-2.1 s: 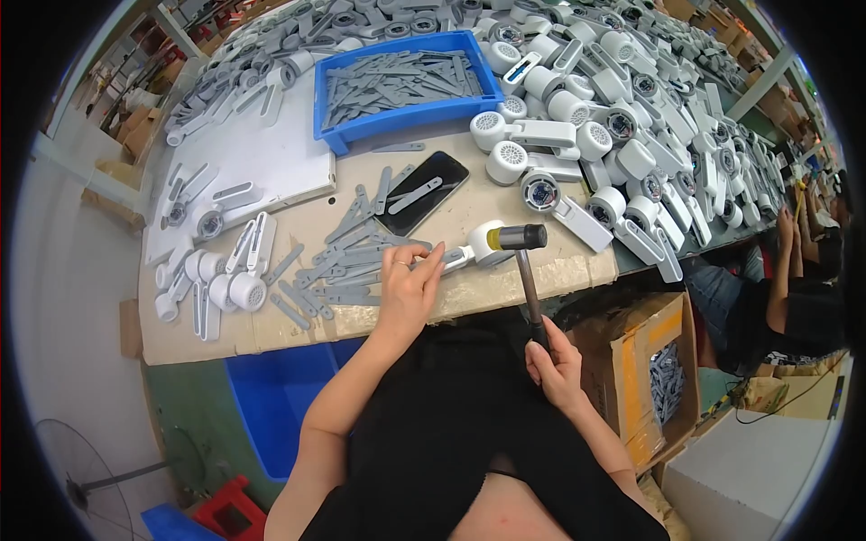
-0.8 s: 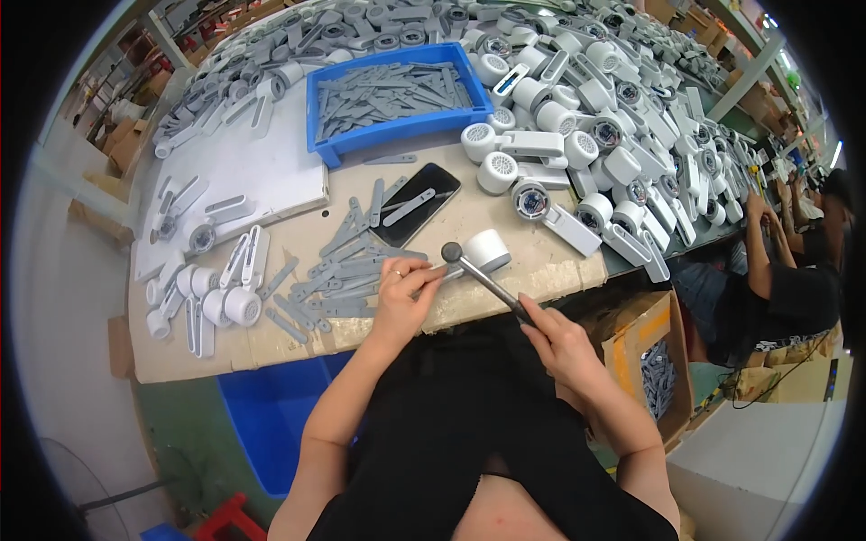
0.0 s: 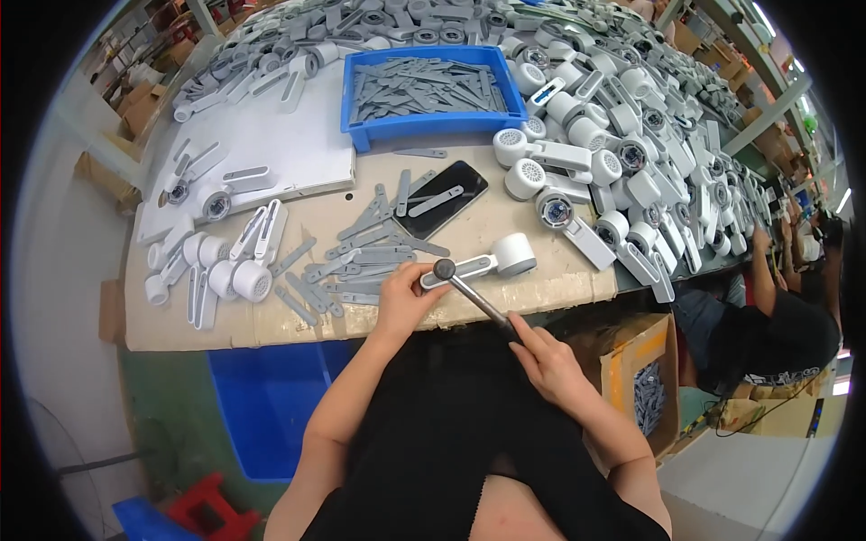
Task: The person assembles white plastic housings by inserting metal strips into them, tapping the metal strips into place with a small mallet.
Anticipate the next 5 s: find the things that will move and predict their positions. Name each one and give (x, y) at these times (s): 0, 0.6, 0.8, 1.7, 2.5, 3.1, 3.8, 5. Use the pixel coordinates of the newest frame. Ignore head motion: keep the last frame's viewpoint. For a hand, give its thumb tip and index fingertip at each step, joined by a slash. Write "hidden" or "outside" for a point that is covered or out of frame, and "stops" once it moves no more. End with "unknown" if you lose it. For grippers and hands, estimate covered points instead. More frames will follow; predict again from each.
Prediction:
small mallet with yellow and black head: (478, 299) (469, 298) (496, 298) (563, 265) (581, 228) (558, 241) (645, 274) (560, 234)
white plastic fan housing: (480, 264) (484, 257) (483, 259) (464, 154) hidden hidden hidden hidden
white plastic fan housing: (575, 230) (575, 230) (575, 230) (575, 230) (575, 230) (575, 230) (570, 228) (499, 258)
left hand: (447, 282)/(437, 264) (443, 284)/(437, 265) (446, 285)/(439, 264) (420, 160)/(425, 146) (481, 29)/(486, 29) (348, 228)/(344, 215) (586, 249)/(595, 237) (359, 230)/(353, 217)
right hand: (515, 347)/(515, 310) (505, 350)/(504, 313) (522, 346)/(523, 312) (566, 316)/(579, 282) (577, 277)/(589, 249) (565, 298)/(568, 262) (627, 320)/(639, 294) (564, 294)/(566, 260)

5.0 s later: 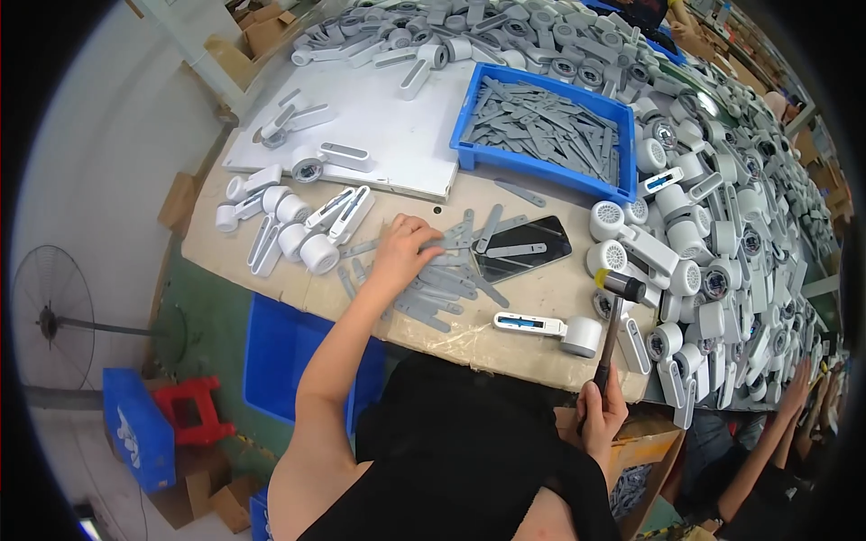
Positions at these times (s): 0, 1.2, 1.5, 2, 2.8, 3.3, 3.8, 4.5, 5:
small mallet with yellow and black head: (612, 330) (596, 327) (591, 333) (588, 329) (588, 328) (568, 345) (598, 368) (576, 362) (575, 359)
gray metal strip: hidden hidden hidden (377, 256) (550, 388) (527, 320) (542, 314) (539, 323) (540, 322)
loose pile of gray metal strips: (425, 279) (411, 278) stops
left hand: (434, 247)/(433, 233) (414, 235)/(419, 222) (422, 265)/(425, 257) (390, 256)/(390, 246) (550, 375)/(561, 360) (534, 325)/(536, 324) (541, 320)/(547, 309) stops
right hand: (589, 386)/(605, 356) (577, 382)/(592, 352) (572, 388)/(587, 358) (570, 386)/(585, 356) (549, 387)/(580, 349) (542, 393)/(570, 364) (560, 414)/(586, 390) stops

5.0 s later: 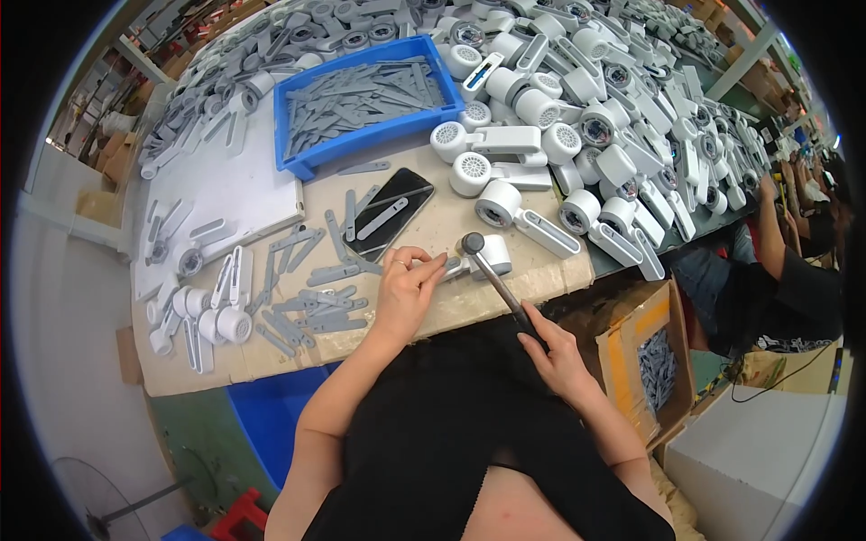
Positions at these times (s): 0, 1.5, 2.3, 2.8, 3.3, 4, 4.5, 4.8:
small mallet with yellow and black head: (497, 281) (497, 290) (448, 308) (439, 311) (451, 303) (539, 263) (549, 246) (552, 233)
white plastic fan housing: (463, 265) (453, 268) (457, 260) (457, 258) (456, 256) (397, 108) outside hidden
left hand: (442, 273)/(444, 258) (428, 284)/(416, 268) (423, 288)/(412, 273) (427, 289)/(416, 273) (425, 285)/(416, 269) (358, 117)/(364, 119) (422, 8)/(415, 1) (439, 66)/(445, 63)
right hand: (524, 338)/(527, 299) (520, 342)/(524, 302) (496, 352)/(490, 315) (489, 352)/(478, 317) (495, 350)/(488, 315) (542, 324)/(550, 288) (545, 303)/(558, 269) (552, 287)/(562, 252)

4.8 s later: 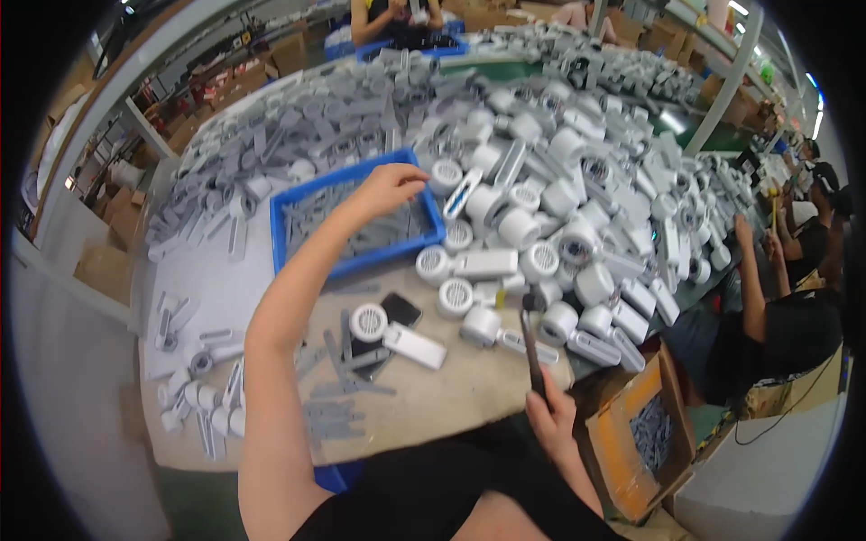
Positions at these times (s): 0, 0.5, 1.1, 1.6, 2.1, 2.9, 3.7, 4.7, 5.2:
small mallet with yellow and black head: (530, 346) (526, 363) (497, 391) (498, 393) (490, 388) (482, 383) (481, 382) (483, 382) (477, 390)
white plastic fan housing: (398, 337) (396, 341) (434, 390) (431, 394) stops
loose pile of gray metal strips: (329, 408) (329, 408) (329, 408) (329, 408) (329, 408) (329, 408) (303, 420) (319, 415) (321, 416)
left hand: (423, 189)/(429, 183) (417, 366)/(436, 341) (407, 414)/(409, 403) (417, 417)/(412, 408) (406, 422)/(405, 408) (401, 418)/(399, 408) (281, 387)/(277, 384) (258, 423)/(262, 418) (290, 439)/(285, 435)
right hand: (531, 395)/(540, 363) (526, 417)/(533, 384) (509, 441)/(512, 410) (508, 445)/(510, 415) (501, 440)/(502, 410) (496, 430)/(494, 400) (493, 430)/(493, 400) (496, 431)/(495, 401) (491, 437)/(489, 407)

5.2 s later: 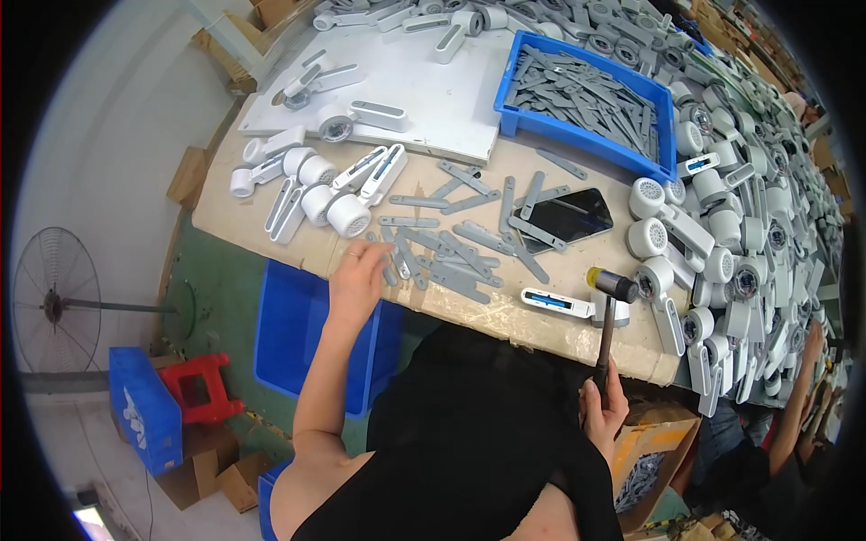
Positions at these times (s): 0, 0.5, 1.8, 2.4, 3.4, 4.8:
small mallet with yellow and black head: (606, 331) (611, 341) (598, 346) (593, 341) (581, 343) (673, 357)
white plastic fan housing: (574, 307) (574, 307) (583, 307) (580, 306) (581, 302) (570, 290)
gray metal strip: hidden (408, 248) (557, 301) (555, 302) (553, 298) (545, 287)
loose pile of gray metal strips: (436, 257) (452, 255) stops
left hand: (383, 262)/(380, 255) (417, 249)/(422, 240) (558, 303)/(562, 295) (559, 301)/(559, 295) (545, 310)/(543, 289) (530, 299)/(529, 278)
right hand: (587, 384)/(604, 355) (588, 393)/(606, 364) (586, 402)/(610, 375) (594, 401)/(615, 373) (577, 403)/(599, 372) (634, 415)/(661, 397)

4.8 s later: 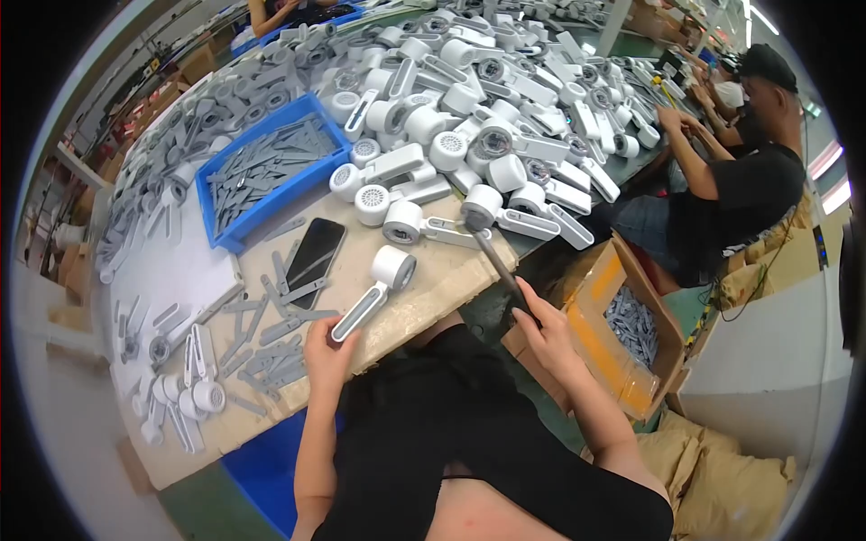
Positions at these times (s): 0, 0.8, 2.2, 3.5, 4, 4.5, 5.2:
small mallet with yellow and black head: (487, 246) (373, 357) (546, 217) (510, 225) (546, 196) (525, 191) (534, 171)
white plastic fan housing: (372, 296) (374, 298) (299, 54) hidden hidden hidden hidden
bunch of white plastic fan housings: (503, 220) (503, 220) (503, 220) (479, 238) (483, 240) (486, 225) (204, 209)
left hand: (356, 331)/(341, 320) (361, 327)/(348, 314) (294, 53)/(299, 57) (456, 278)/(503, 247) (470, 276)/(510, 245) (469, 268)/(496, 216) (230, 227)/(179, 182)
right hand: (514, 315)/(516, 280) (435, 378)/(417, 348) (556, 253)/(567, 248) (513, 271)/(521, 274) (566, 221)/(565, 209) (544, 223)/(545, 204) (542, 208)/(542, 195)

